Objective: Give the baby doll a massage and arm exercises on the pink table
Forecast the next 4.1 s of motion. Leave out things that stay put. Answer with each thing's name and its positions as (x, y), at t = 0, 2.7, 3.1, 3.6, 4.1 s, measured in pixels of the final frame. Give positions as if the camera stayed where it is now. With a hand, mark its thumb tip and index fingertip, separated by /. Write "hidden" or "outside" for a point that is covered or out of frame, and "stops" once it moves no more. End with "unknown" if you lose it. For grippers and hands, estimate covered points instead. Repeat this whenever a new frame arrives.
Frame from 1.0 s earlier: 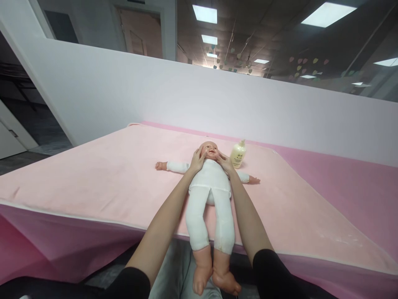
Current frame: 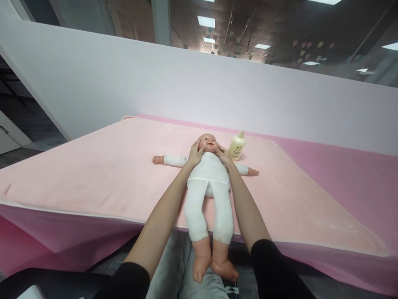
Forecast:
left hand: (206, 145)/(201, 137) (211, 126)/(242, 122) (226, 128)/(238, 132) (233, 121)/(243, 130) (224, 168)/(224, 169)
right hand: (214, 146)/(214, 142) (243, 134)/(245, 126) (239, 139)/(241, 127) (240, 141)/(240, 129) (242, 138)/(246, 124)

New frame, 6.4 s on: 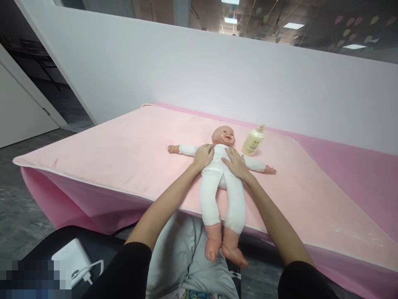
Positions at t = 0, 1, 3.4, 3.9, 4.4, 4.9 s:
left hand: (212, 149)/(216, 146) (210, 150)/(214, 141) (210, 149)/(213, 144) (226, 161)/(229, 154) (223, 154)/(217, 145) (211, 148)/(205, 150)
right hand: (222, 158)/(224, 149) (218, 167)/(212, 166) unknown

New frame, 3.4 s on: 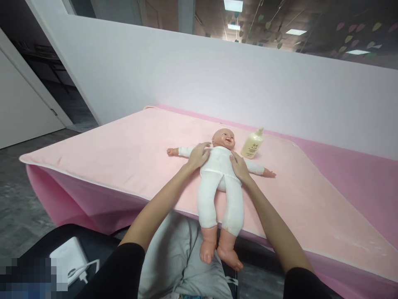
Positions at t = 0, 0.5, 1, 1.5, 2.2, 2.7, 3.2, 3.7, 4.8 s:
left hand: (209, 152)/(212, 147) (225, 163)/(228, 157) (222, 157)/(216, 148) (209, 151)/(204, 152) (193, 146)/(188, 150) (178, 144)/(177, 148) (170, 137)/(176, 141) unknown

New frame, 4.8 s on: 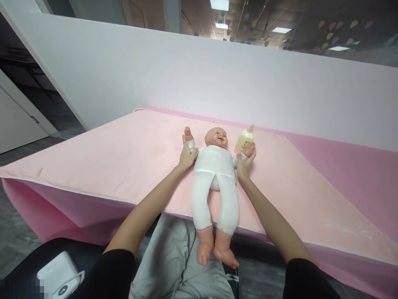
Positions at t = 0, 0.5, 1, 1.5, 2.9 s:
right hand: (239, 155)/(253, 145) (231, 160)/(225, 148) (235, 157)/(241, 146) (236, 158)/(235, 146) (231, 161)/(228, 146)

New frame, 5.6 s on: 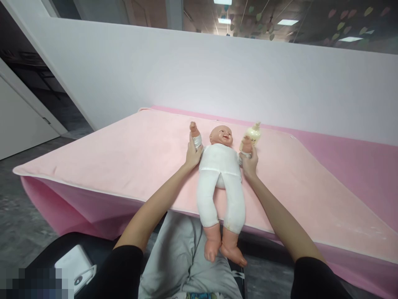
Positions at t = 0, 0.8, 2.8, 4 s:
left hand: (203, 147)/(196, 132) (203, 152)/(211, 141) (189, 147)/(192, 146) (196, 149)/(194, 151)
right hand: (241, 154)/(246, 143) (232, 156)/(229, 147) (270, 159)/(268, 156) (266, 160)/(264, 162)

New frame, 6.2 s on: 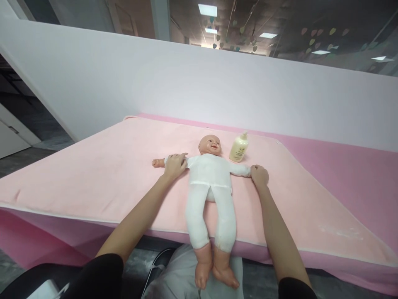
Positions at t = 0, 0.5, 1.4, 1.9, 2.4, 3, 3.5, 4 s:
left hand: (186, 161)/(188, 155) (185, 160)/(190, 153) (187, 161)/(191, 156) (186, 163)/(191, 157) (186, 162)/(192, 157) (189, 161)/(192, 157) (189, 159)/(190, 160) (174, 157)/(174, 161)

